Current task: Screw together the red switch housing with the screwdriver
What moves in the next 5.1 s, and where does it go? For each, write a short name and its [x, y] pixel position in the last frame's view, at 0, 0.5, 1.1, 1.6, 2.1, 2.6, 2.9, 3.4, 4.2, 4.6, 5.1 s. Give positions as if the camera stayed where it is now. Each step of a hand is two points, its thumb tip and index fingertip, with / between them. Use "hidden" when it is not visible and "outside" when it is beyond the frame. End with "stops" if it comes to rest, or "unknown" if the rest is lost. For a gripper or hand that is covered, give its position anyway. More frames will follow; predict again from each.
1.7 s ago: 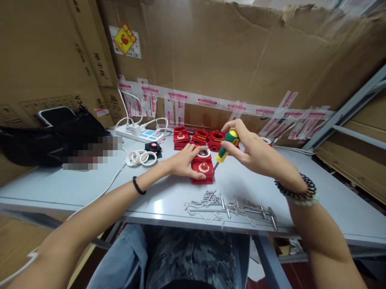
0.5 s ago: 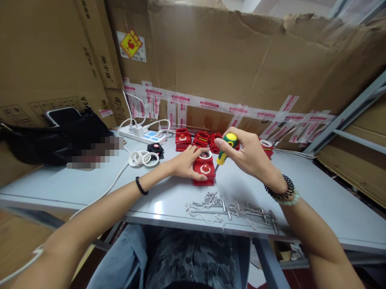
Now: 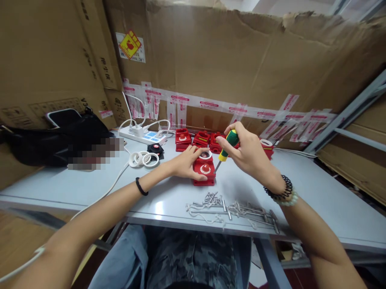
green and yellow screwdriver: [226, 149] [225, 149] [227, 148] [227, 148] [228, 149] [229, 149] [228, 148] [229, 149] [229, 149] [238, 145] [222, 163]
right hand: [222, 138]/[225, 135] [221, 142]/[225, 138] [221, 142]/[227, 131] [225, 143]/[228, 132] [225, 146]/[228, 134] [226, 149]/[230, 133] [224, 147]/[228, 133] [225, 148]/[228, 134] [223, 144]/[230, 129] [233, 137]/[236, 125] [209, 171]/[222, 173]

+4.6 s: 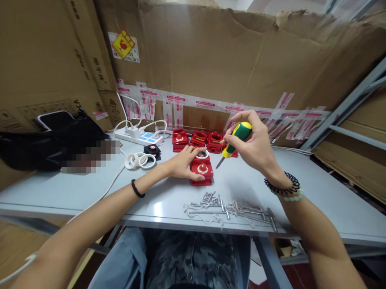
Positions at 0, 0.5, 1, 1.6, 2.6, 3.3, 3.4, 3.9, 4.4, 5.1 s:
green and yellow screwdriver: [233, 144] [218, 163] [219, 166] [217, 182] [230, 151] [230, 150] [229, 150] [224, 148] stops
large white plastic ring: [203, 154] [203, 154] [202, 153] [201, 152] [194, 159] stops
small silver screw: hidden hidden [213, 177] [209, 191] hidden hidden hidden hidden hidden hidden
right hand: [228, 135]/[231, 123] [206, 171]/[219, 172] [215, 175]/[218, 175] [212, 193]/[217, 191] [231, 125]/[233, 140] [233, 124]/[234, 139] [231, 125]/[232, 139] [218, 132]/[225, 139] [217, 135]/[220, 133] [217, 136]/[222, 134]

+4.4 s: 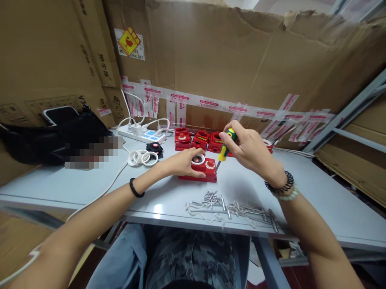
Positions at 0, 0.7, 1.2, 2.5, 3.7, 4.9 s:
right hand: [222, 135]/[225, 133] [221, 136]/[226, 134] [223, 137]/[231, 133] [219, 145]/[228, 133] [223, 144]/[227, 129] [222, 147]/[228, 130]

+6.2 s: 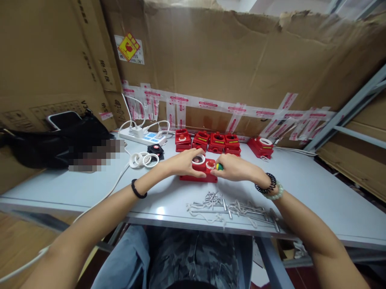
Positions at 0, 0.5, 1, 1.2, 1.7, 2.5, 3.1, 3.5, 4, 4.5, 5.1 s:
green and yellow screwdriver: [220, 166] [219, 166] [220, 169] [216, 185] [222, 158] [237, 142] [240, 140] [239, 141] [238, 142] [235, 145] [231, 150]
red housing cover: [202, 166] [202, 166] [202, 166] [202, 166] [202, 164] [210, 140] [214, 139] [213, 140] [213, 142] [212, 146] [207, 152]
large white plastic ring: [198, 160] [199, 159] [198, 159] [198, 159] [197, 158] [211, 131] [214, 128] [214, 130] [212, 133] [208, 140] [197, 147]
small white ring nut: [210, 165] [210, 165] [210, 165] [210, 165] [210, 164] [225, 142] [228, 141] [228, 142] [227, 144] [224, 148] [214, 149]
black square switch module: hidden hidden hidden hidden hidden [196, 161] [194, 160] [164, 140] [160, 145] stops
small silver screw: hidden hidden [216, 183] [214, 198] hidden hidden hidden hidden hidden hidden hidden
left hand: [205, 177]/[206, 158] [205, 177]/[206, 158] [205, 177]/[206, 158] [205, 176]/[205, 158] [205, 176]/[205, 156] [195, 147]/[193, 141] [200, 164]/[202, 161] [174, 144]/[174, 142] [167, 147]/[169, 148] [181, 155]/[180, 150] [202, 155]/[206, 140]
right hand: [212, 171]/[224, 172] [216, 173]/[222, 172] [218, 180]/[222, 177] [218, 196]/[222, 190] [214, 172]/[214, 160] [220, 153]/[223, 143] [222, 151]/[228, 143] [222, 152]/[227, 144] [222, 154]/[227, 146] [222, 160]/[224, 144] [213, 165]/[216, 144]

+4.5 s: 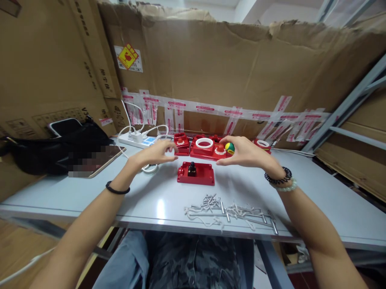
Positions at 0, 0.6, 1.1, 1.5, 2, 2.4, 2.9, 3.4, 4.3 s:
green and yellow screwdriver: [230, 148] [226, 152] [237, 165] [248, 179] [223, 151] [227, 146] [232, 143] [224, 151] [228, 144]
red housing cover: [208, 149] [203, 155] [223, 163] [223, 165] [207, 145] [209, 142] [214, 142] [205, 151] [211, 142]
large white plastic ring: [204, 144] [193, 151] [205, 155] [205, 152] [195, 143] [200, 142] [204, 144] [195, 152] [201, 142]
small white ring nut: [220, 151] [209, 152] [229, 172] [228, 173] hidden hidden hidden hidden hidden
left hand: [178, 158]/[178, 153] [198, 158]/[201, 144] [206, 170]/[207, 147] [206, 172]/[216, 147] [197, 130]/[202, 140] [198, 140]/[200, 131] [205, 158]/[207, 133] [200, 137]/[199, 152] [204, 152]/[201, 138]
right hand: [217, 163]/[220, 147] [208, 168]/[211, 147] unknown

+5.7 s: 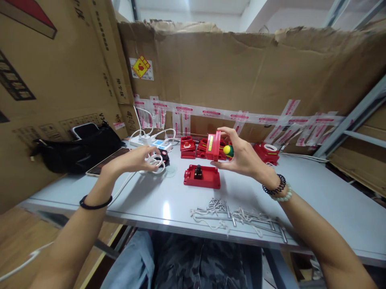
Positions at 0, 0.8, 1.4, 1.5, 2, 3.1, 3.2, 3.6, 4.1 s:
green and yellow screwdriver: [229, 150] [228, 152] [232, 150] [231, 150] [225, 158] [224, 158] [225, 157] [221, 160] [211, 170]
red housing cover: [213, 145] [214, 148] [215, 148] [215, 148] [203, 168] [209, 163] [210, 158] [203, 156] [201, 169]
left hand: [158, 167]/[160, 156] [154, 174]/[161, 164] [201, 172]/[205, 137] [210, 172]/[214, 131] [198, 178]/[212, 157] [207, 164]/[215, 161] [204, 159]/[208, 159] [197, 156]/[196, 154] [183, 168]/[191, 163]
right hand: [215, 162]/[217, 131] [214, 165]/[217, 136] [211, 167]/[220, 136] [210, 167]/[220, 136] [214, 175]/[210, 150] [209, 162]/[220, 158] [207, 160]/[216, 152] [205, 169]/[206, 155] [202, 183]/[198, 161]

